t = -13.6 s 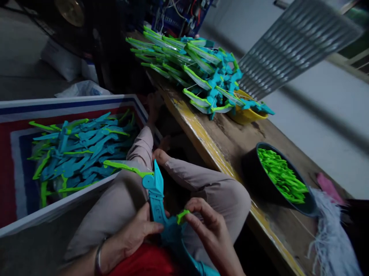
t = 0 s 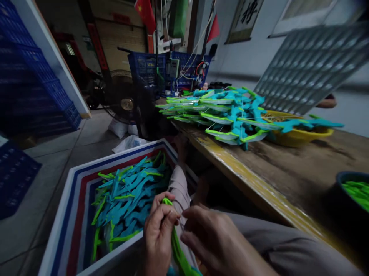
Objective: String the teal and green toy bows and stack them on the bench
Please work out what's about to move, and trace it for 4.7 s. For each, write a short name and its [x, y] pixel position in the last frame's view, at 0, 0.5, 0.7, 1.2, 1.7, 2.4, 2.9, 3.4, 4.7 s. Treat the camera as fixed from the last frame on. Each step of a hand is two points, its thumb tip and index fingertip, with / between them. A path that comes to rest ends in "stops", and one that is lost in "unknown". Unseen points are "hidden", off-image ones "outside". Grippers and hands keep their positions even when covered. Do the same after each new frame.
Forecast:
teal and green toy bow: [180, 253] [169, 240] [167, 244] [146, 238] [145, 238] [150, 224] [170, 242] [173, 259] [180, 252]
white bowstring: [181, 239] [171, 215] [165, 215] [153, 237] [150, 236] [147, 235] [170, 191] [178, 207] [183, 207]
left hand: [171, 209]/[177, 224] [163, 219]/[163, 210] [151, 212]/[160, 211] [140, 217]/[145, 231] [140, 217]/[145, 231] [147, 210]/[155, 223] [164, 197]/[173, 205] [173, 206]/[173, 213] [183, 213]/[182, 217]
right hand: [180, 233]/[184, 232] [180, 215]/[181, 228] [176, 215]/[174, 229] [164, 225]/[158, 238] [160, 225]/[151, 238] [154, 233]/[144, 229] [183, 178]/[179, 192] [185, 206]/[189, 215] [185, 212]/[188, 211]

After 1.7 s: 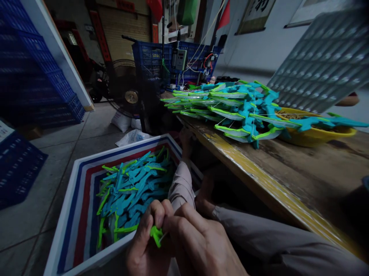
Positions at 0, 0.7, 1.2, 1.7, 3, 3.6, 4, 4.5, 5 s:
teal and green toy bow: [157, 238] [162, 222] [181, 241] [185, 259] [192, 252] [192, 256] [189, 263] stops
white bowstring: [164, 236] [160, 235] [188, 190] [189, 205] [194, 206] [198, 216] [199, 221] [199, 225] [202, 226]
left hand: [151, 214]/[157, 230] [159, 208]/[166, 221] [175, 194]/[182, 203] [184, 204]/[183, 211] [195, 212]/[192, 216] [196, 214]/[193, 219] [196, 218]/[193, 226] [193, 218]/[188, 228] [192, 218]/[184, 237]
right hand: [175, 225]/[164, 238] [169, 234]/[156, 227] [203, 176]/[199, 192] [197, 204]/[202, 214] [197, 211]/[200, 210] [208, 217]/[204, 227] [212, 213]/[208, 222] [196, 225]/[198, 229] [216, 229]/[218, 240]

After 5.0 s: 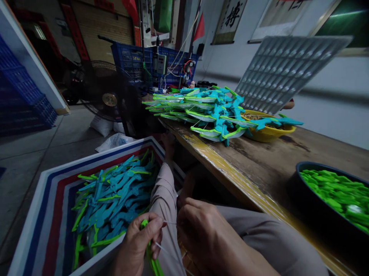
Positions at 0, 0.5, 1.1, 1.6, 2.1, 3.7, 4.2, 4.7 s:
teal and green toy bow: [155, 262] [157, 263] [158, 267] [159, 269] [160, 270] hidden hidden [283, 169]
white bowstring: [171, 223] [174, 224] [170, 227] [173, 228] [170, 245] hidden hidden [226, 152]
left hand: [161, 216]/[155, 236] [167, 219]/[164, 228] [171, 221]/[166, 233] [170, 219]/[168, 223] [170, 217]/[170, 225] unknown
right hand: [183, 223]/[183, 233] [185, 223]/[184, 231] [175, 222]/[175, 231] [180, 220]/[180, 231] [177, 220]/[176, 236] unknown

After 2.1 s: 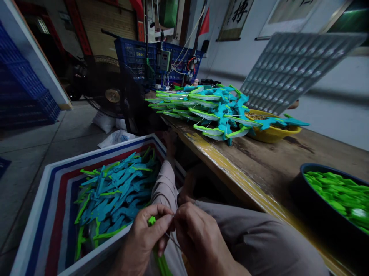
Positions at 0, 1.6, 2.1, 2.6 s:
teal and green toy bow: [163, 264] hidden hidden [289, 170]
white bowstring: [172, 240] hidden hidden [230, 151]

